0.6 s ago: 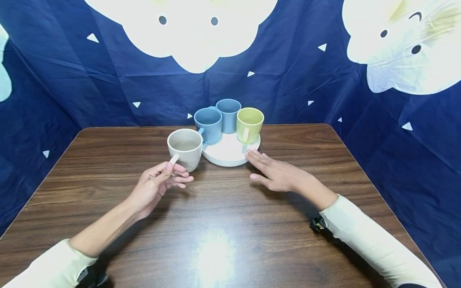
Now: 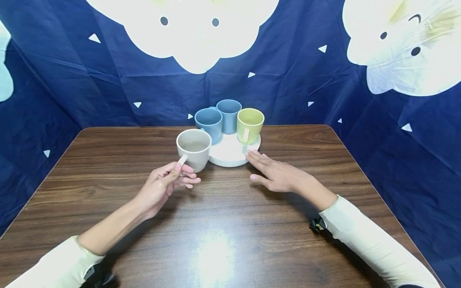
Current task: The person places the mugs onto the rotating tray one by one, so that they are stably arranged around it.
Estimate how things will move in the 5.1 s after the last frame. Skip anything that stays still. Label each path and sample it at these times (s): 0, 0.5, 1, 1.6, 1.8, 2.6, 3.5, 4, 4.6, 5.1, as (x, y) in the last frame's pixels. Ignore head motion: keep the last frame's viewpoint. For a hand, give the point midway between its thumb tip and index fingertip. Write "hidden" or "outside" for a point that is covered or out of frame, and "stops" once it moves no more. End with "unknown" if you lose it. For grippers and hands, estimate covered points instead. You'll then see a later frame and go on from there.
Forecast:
light gray mug: (194, 149) (199, 149) (204, 148) (207, 142) (210, 140) (213, 135) (217, 135) (222, 136) (227, 137) (228, 137)
left hand: (180, 169) (185, 168) (190, 168) (194, 161) (196, 159) (200, 152) (207, 151) (212, 151) (216, 152) (219, 152)

